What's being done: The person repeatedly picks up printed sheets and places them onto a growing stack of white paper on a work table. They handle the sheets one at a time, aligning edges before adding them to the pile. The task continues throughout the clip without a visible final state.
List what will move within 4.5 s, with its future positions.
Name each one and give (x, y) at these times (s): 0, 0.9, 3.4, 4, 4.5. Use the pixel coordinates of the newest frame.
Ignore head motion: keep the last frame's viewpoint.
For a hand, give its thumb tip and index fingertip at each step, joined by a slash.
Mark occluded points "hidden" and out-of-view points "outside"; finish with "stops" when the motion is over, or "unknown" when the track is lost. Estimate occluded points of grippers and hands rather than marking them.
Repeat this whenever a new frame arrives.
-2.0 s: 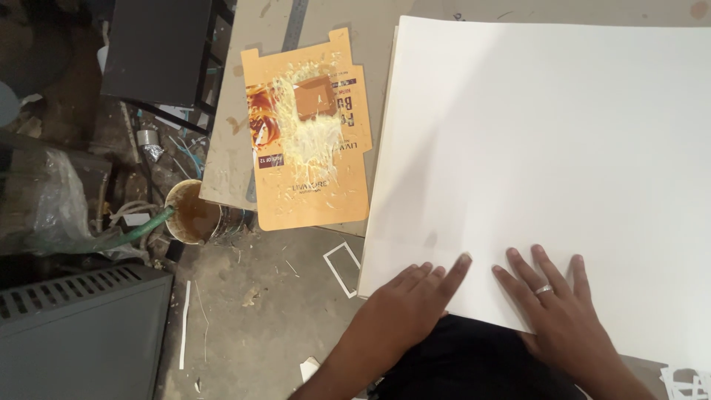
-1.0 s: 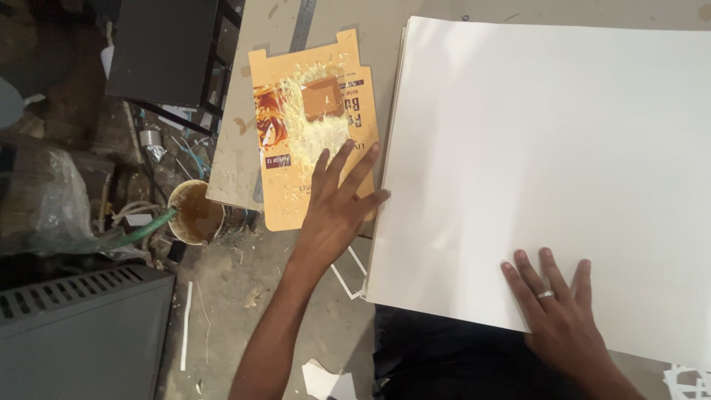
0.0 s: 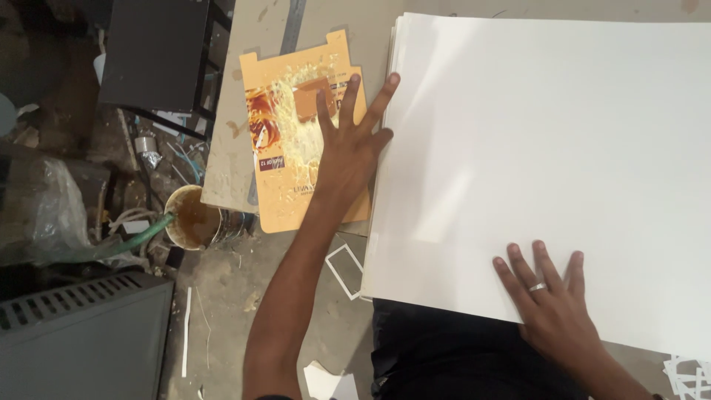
large white sheet: (555, 180) (555, 180) outside outside outside
left hand: (381, 141)/(377, 147) (373, 116)/(383, 112) unknown
right hand: (531, 299)/(494, 256) (525, 299)/(492, 254) outside (511, 98)/(520, 74) (514, 85)/(526, 64)

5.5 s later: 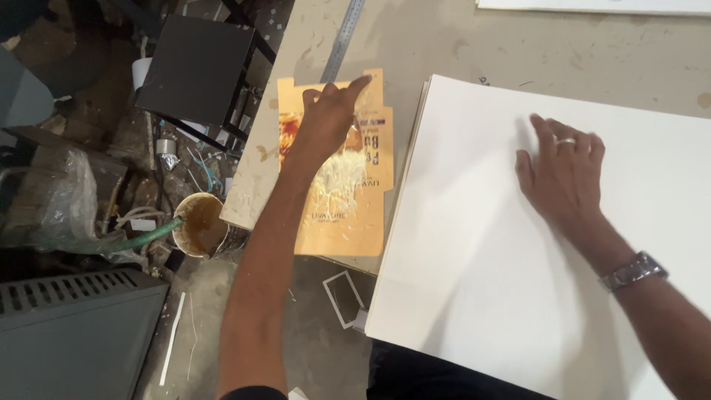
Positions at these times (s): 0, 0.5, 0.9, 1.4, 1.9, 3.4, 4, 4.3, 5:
orange printed cardboard with glue: (336, 167) (336, 167) (325, 175) (325, 174) (335, 174) (305, 169) (335, 148) stops
small brown square scraper: (351, 138) (334, 162) (322, 179) (316, 190) (316, 201) (330, 122) stops
left hand: (349, 116)/(366, 79) (339, 170)/(352, 144) (312, 193)/(299, 167) (301, 200)/(271, 195) (321, 209)/(274, 191) (269, 252)/(227, 239) (289, 70)/(288, 25) (317, 182)/(313, 154) (308, 199)/(304, 183)
right hand: (522, 156)/(535, 124) (462, 157)/(436, 131) (393, 143)/(387, 133) (384, 146)/(386, 135) (381, 152)/(393, 147) (391, 154)/(382, 146) (460, 131)/(455, 115) (454, 137)/(452, 117) (456, 134)/(459, 115)

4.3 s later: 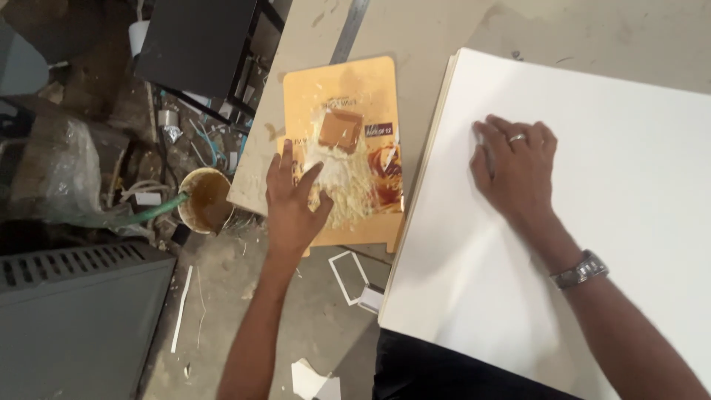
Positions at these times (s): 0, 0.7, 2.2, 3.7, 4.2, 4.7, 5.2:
left hand: (323, 193)/(319, 162) (313, 214)/(308, 196) (386, 294)/(367, 260) (449, 75)/(455, 45) (442, 80)/(449, 63) (440, 70)/(455, 50) (441, 66)/(460, 46)
right hand: (480, 151)/(480, 127) (483, 148)/(488, 125) outside (509, 139)/(525, 111) (511, 138)/(527, 110) (514, 138)/(529, 110) (506, 139)/(532, 110)

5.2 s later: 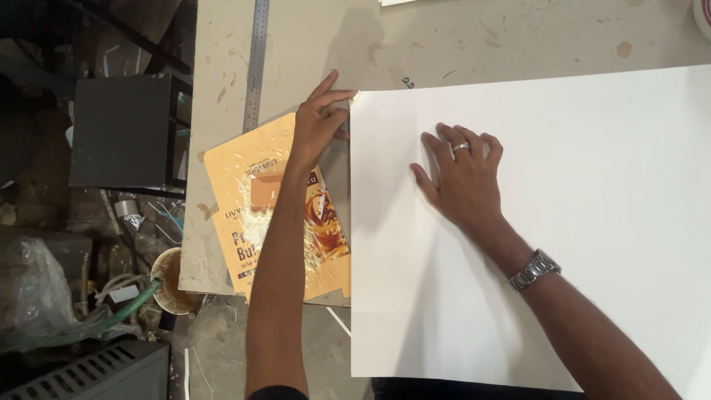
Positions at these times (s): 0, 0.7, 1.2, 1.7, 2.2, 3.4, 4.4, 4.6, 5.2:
left hand: (344, 115)/(353, 93) (346, 212)/(357, 203) (354, 313)/(360, 309) (340, 356)/(353, 355) (341, 368)/(352, 360) (337, 134)/(348, 105) (356, 297)/(346, 267) (353, 356)/(364, 350) (398, 389)/(400, 363)
right hand: (417, 168)/(430, 136) (419, 160)/(432, 136) (431, 160)/(437, 142) (437, 163)/(438, 145) (435, 166)/(433, 151) (428, 157)/(436, 131) (434, 164)/(438, 142) (440, 171)/(440, 149) (442, 172)/(441, 154)

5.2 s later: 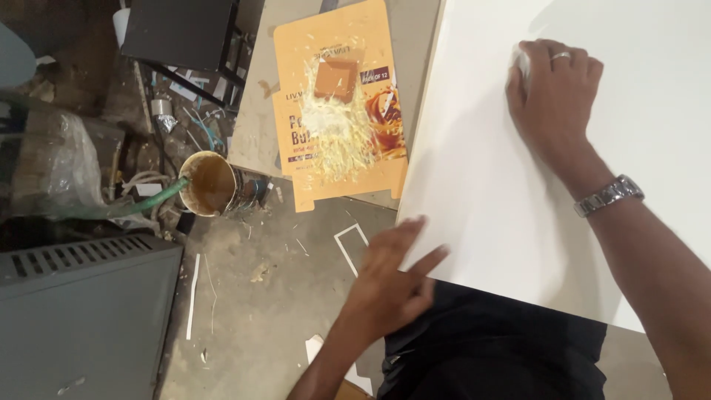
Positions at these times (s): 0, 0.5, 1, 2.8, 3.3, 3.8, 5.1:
large white sheet: (589, 144) (589, 144) (614, 143) hidden hidden hidden hidden
left hand: (427, 284)/(442, 252) (444, 277)/(466, 210) (415, 260)/(394, 234) (335, 148)/(326, 118) (335, 179)/(329, 161) (335, 198)/(334, 183) (433, 19)/(443, 6)
right hand: (523, 79)/(529, 57) (505, 280)/(517, 209) (533, 239)/(529, 205) unknown

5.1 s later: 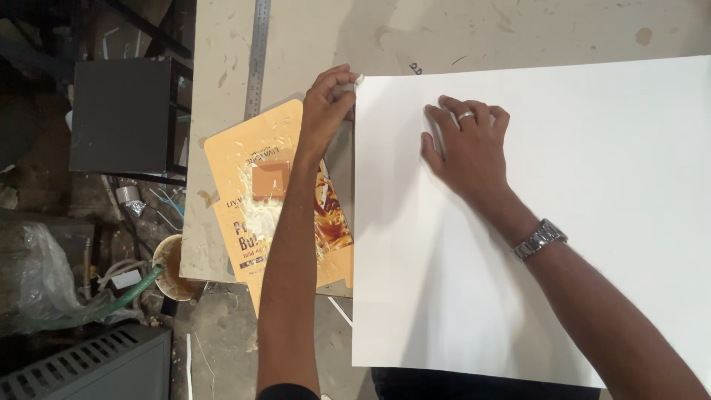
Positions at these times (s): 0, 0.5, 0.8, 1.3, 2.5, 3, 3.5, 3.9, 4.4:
left hand: (351, 96)/(358, 80) (351, 97)/(358, 78) (351, 94)/(361, 80) (348, 159)/(360, 148) (360, 360)/(363, 359) (360, 334)/(365, 330) (351, 346)/(362, 339) (328, 285)/(335, 274) (340, 99)/(367, 66)
right hand: (427, 138)/(433, 109) (428, 137)/(433, 110) (430, 137)/(435, 109) (429, 135)/(435, 107) (446, 137)/(447, 116) (452, 140)/(449, 121) (451, 137)/(452, 116) stops

